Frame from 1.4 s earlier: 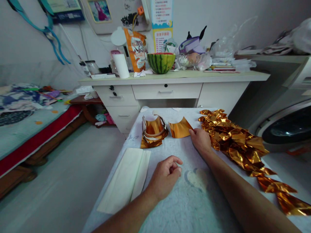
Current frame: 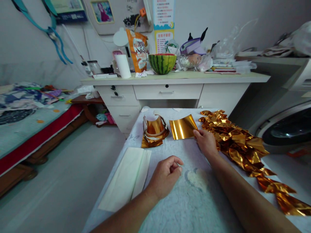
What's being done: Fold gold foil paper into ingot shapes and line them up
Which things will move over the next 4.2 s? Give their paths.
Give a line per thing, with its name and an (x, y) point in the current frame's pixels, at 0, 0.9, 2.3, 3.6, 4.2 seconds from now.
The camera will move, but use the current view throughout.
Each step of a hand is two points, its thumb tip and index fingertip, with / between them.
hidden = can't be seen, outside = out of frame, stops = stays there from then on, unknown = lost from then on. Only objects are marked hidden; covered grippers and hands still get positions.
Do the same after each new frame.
gold foil sheet with white back: (184, 127) (184, 163) (187, 181) (190, 174) (192, 171)
left hand: (181, 169)/(183, 166) (170, 151)/(170, 148) (180, 175)/(185, 165) (177, 169)/(181, 159) (180, 166)/(179, 168)
right hand: (194, 130)/(194, 138) (207, 168)/(196, 165) (197, 182)/(198, 189) (197, 168)/(197, 170) (200, 163)/(204, 170)

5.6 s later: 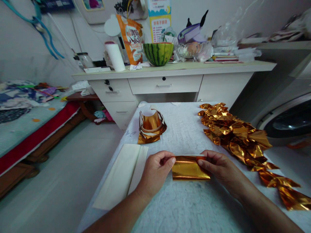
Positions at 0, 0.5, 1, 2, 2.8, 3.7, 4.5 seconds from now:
gold foil sheet with white back: (190, 168) (190, 169) (188, 169) (185, 169) (184, 168) (188, 169) (187, 170)
left hand: (175, 159)/(176, 161) (175, 158)/(176, 160) (173, 160)/(175, 166) (173, 162)/(180, 167) (179, 180)/(179, 168) (176, 183)/(180, 167) (181, 191)/(179, 168)
right hand: (197, 160)/(200, 166) (197, 160)/(201, 166) (194, 161)/(199, 169) (195, 160)/(191, 165) (183, 173)/(189, 167) (202, 174)/(198, 151) (204, 182)/(198, 180)

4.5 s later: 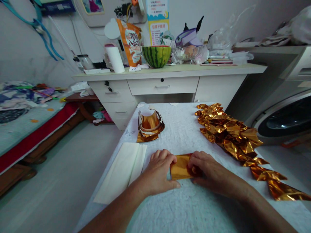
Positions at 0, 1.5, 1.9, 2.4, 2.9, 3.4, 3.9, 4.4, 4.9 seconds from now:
gold foil sheet with white back: (184, 166) (183, 162) (183, 162) (182, 162) (183, 162) (183, 163) (184, 163) (182, 162) (180, 161)
left hand: (178, 186)/(177, 165) (173, 166)/(171, 171) (172, 166)/(170, 170) (172, 165)/(170, 170) (171, 166)/(169, 167) (170, 168)/(170, 167) (172, 167)/(174, 169) (174, 168)/(176, 170) (171, 168)/(172, 168)
right hand: (200, 177)/(194, 175) (193, 165)/(193, 172) (193, 164)/(195, 170) (193, 165)/(194, 170) (193, 166)/(195, 170) (193, 166)/(194, 170) (194, 166)/(195, 169) (189, 168)/(186, 172) (177, 167)/(184, 167)

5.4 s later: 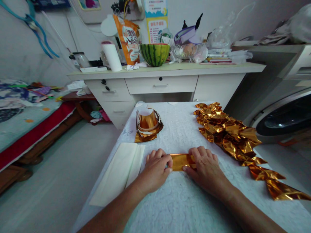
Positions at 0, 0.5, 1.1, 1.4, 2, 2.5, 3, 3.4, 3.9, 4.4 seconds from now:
gold foil sheet with white back: (182, 162) (184, 162) (182, 163) (183, 164) (184, 162) (185, 165) (186, 170) (182, 165) (180, 161) (181, 162)
left hand: (168, 169)/(170, 168) (168, 169)/(170, 167) (167, 168)/(171, 160) (169, 169)/(170, 163) (171, 169)/(170, 170) (170, 170)/(170, 171) (166, 176)/(170, 175) (169, 167)/(168, 169) (167, 166)/(166, 148) (168, 166)/(166, 149)
right hand: (186, 166)/(189, 158) (198, 166)/(196, 154) (199, 166)/(195, 166) (198, 167)/(196, 169) (200, 168)/(196, 169) (202, 168)/(198, 169) (196, 173)/(194, 173) (194, 163)/(197, 168) (192, 162)/(194, 166) (193, 163)/(195, 167)

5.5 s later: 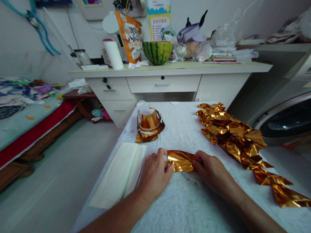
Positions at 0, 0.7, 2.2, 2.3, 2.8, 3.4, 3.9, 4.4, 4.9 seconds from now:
gold foil sheet with white back: (182, 161) (184, 158) (188, 167) (188, 168) (183, 169) (183, 165) (182, 165) (185, 158) (187, 172)
left hand: (169, 165)/(168, 157) (172, 166)/(169, 162) (165, 169)/(173, 166) (164, 171)/(173, 169) (170, 171)/(171, 172) (167, 170)/(166, 174) (169, 170)/(168, 172) (167, 160)/(169, 162) (163, 175)/(176, 175)
right hand: (195, 161)/(195, 165) (195, 159)/(198, 164) (194, 169)/(194, 167) (195, 171)/(193, 170) (196, 168)/(196, 174) (194, 164)/(198, 171) (195, 165)/(198, 169) (197, 159)/(198, 162) (199, 172)/(201, 172)

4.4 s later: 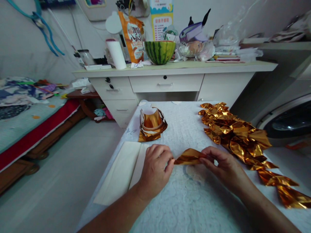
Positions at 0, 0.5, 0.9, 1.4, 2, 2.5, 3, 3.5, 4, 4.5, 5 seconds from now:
gold foil sheet with white back: (188, 157) (190, 172) (187, 165) (187, 157) (184, 152) (183, 148) (186, 157) (184, 167) (188, 166) stops
left hand: (170, 159)/(172, 161) (166, 173)/(179, 174) (173, 170)/(176, 171) (173, 156)/(169, 152) (188, 168)/(191, 158) (178, 154)/(181, 153) (177, 154)/(178, 156) (171, 165)/(175, 164) (179, 169)/(187, 170) (192, 189)/(188, 172) (186, 183)/(184, 179)
right hand: (200, 158)/(201, 161) (202, 172)/(204, 171) (200, 164)/(200, 167) (200, 156)/(202, 160) (192, 161)/(191, 159) (188, 170)/(180, 160) (198, 152)/(199, 156) (193, 160)/(194, 164) (202, 162)/(198, 163) (210, 178)/(197, 172) (200, 172)/(199, 177)

